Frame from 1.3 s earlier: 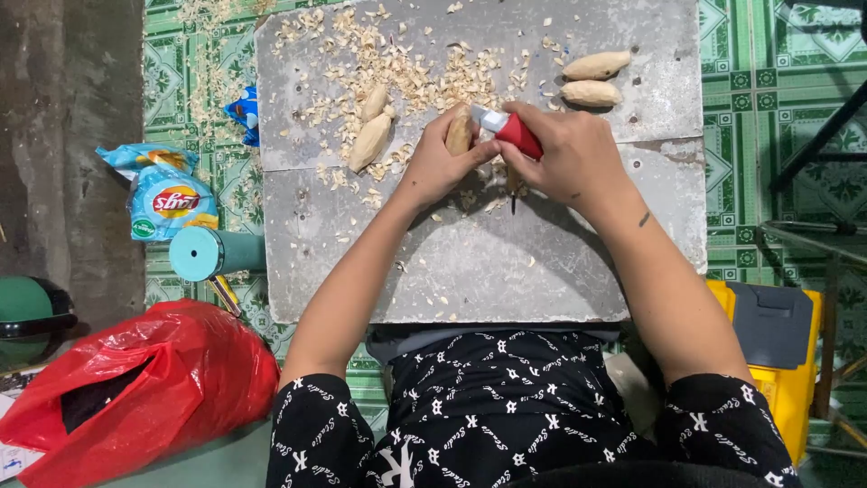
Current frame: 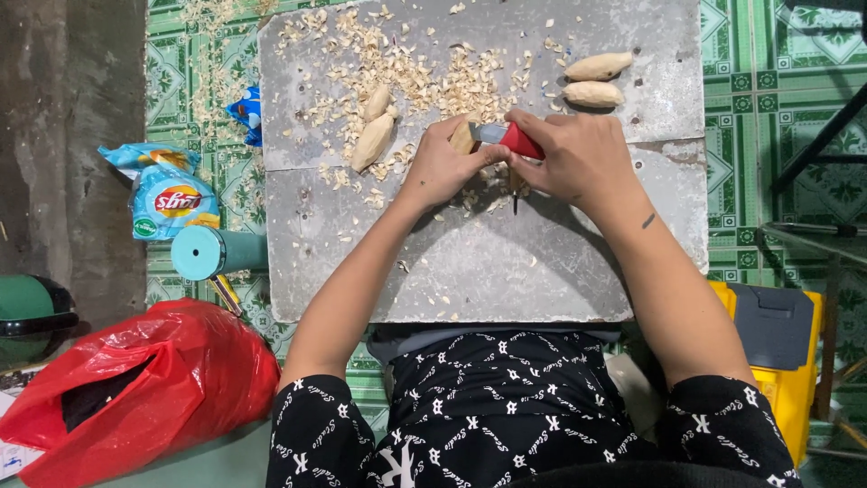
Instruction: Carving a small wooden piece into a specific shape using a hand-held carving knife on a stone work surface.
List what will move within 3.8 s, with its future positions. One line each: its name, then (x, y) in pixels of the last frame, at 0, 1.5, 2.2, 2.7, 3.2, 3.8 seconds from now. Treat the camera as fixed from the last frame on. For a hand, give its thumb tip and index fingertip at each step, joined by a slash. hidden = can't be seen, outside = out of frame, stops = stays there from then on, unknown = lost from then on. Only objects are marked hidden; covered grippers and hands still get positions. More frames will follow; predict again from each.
left hand: (514, 152)/(472, 157) (514, 148)/(471, 151) (515, 155)/(488, 141) (515, 156)/(482, 157) (521, 151)/(480, 155) (517, 157)/(490, 143)

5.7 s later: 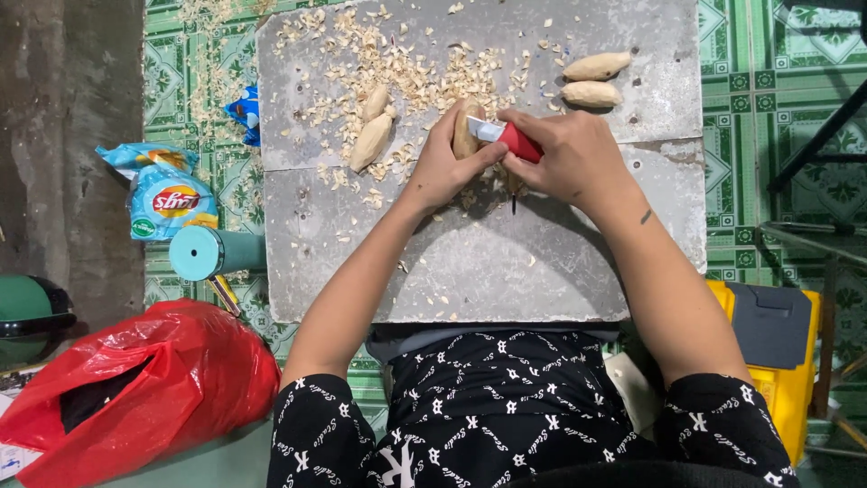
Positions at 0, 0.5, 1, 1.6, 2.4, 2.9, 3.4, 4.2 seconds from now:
red-handled carving knife: (518, 141) (518, 153) (521, 140) (528, 128) (536, 142) (533, 162) (536, 162) (536, 147)
small oval wooden piece: (466, 130) (467, 145) (462, 136) (466, 130) (462, 134) (465, 136) (471, 132) (456, 108)
left hand: (510, 145)/(484, 133) (514, 161)/(480, 154) (515, 147)/(476, 152) (505, 136)/(481, 140) (486, 134)/(484, 111) (485, 130)/(477, 108) (491, 127)/(485, 114) (462, 105)/(476, 93)
right hand: (508, 152)/(503, 118) (507, 164)/(504, 130) (511, 151)/(508, 114) (516, 132)/(520, 93) (526, 157)/(528, 119) (524, 177)/(524, 143) (527, 178)/(526, 145) (529, 165)/(526, 124)

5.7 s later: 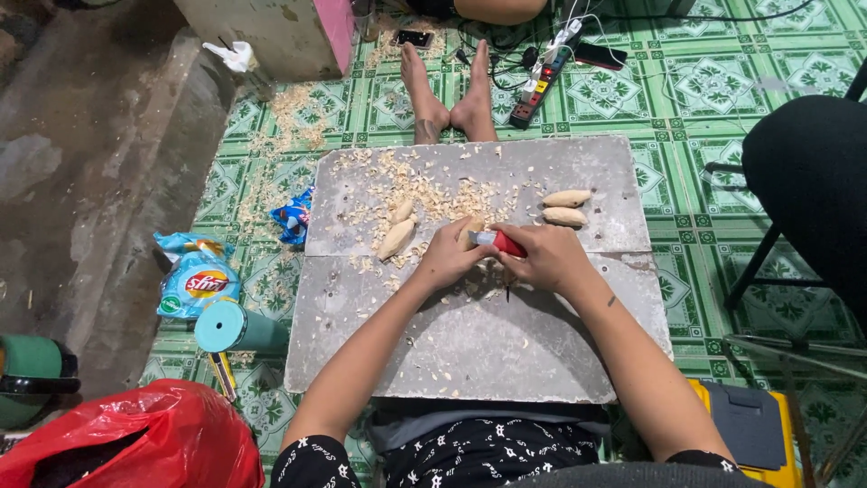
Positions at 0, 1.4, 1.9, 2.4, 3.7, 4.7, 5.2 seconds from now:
left hand: (500, 252)/(478, 243) (502, 250)/(475, 245) (497, 237)/(466, 241) (494, 248)/(485, 226) (496, 241)/(468, 241) stops

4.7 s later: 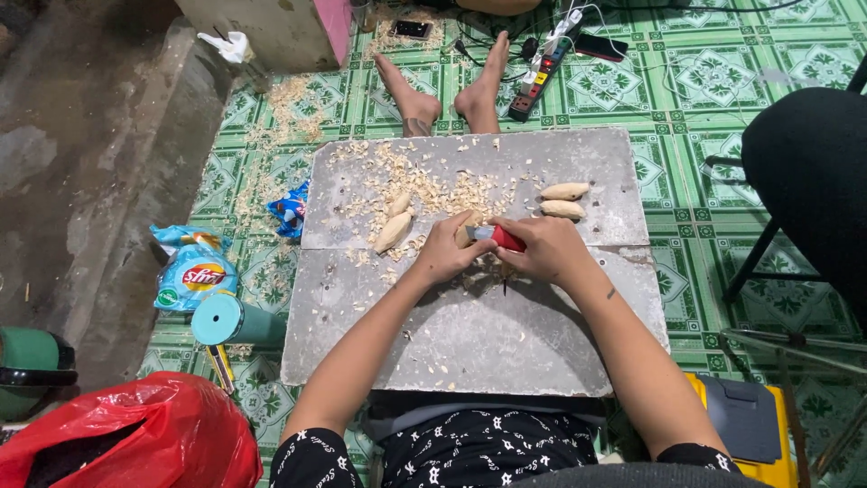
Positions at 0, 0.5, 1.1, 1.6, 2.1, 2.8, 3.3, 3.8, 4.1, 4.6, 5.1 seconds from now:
left hand: (499, 245)/(475, 239) (501, 237)/(469, 240) (492, 230)/(472, 227) (475, 220)/(474, 215) (477, 230)/(477, 207) (490, 250)/(481, 233) (494, 248)/(473, 241) (495, 232)/(469, 237) (494, 241)/(473, 228) (496, 245)/(477, 238) (495, 233)/(472, 237)

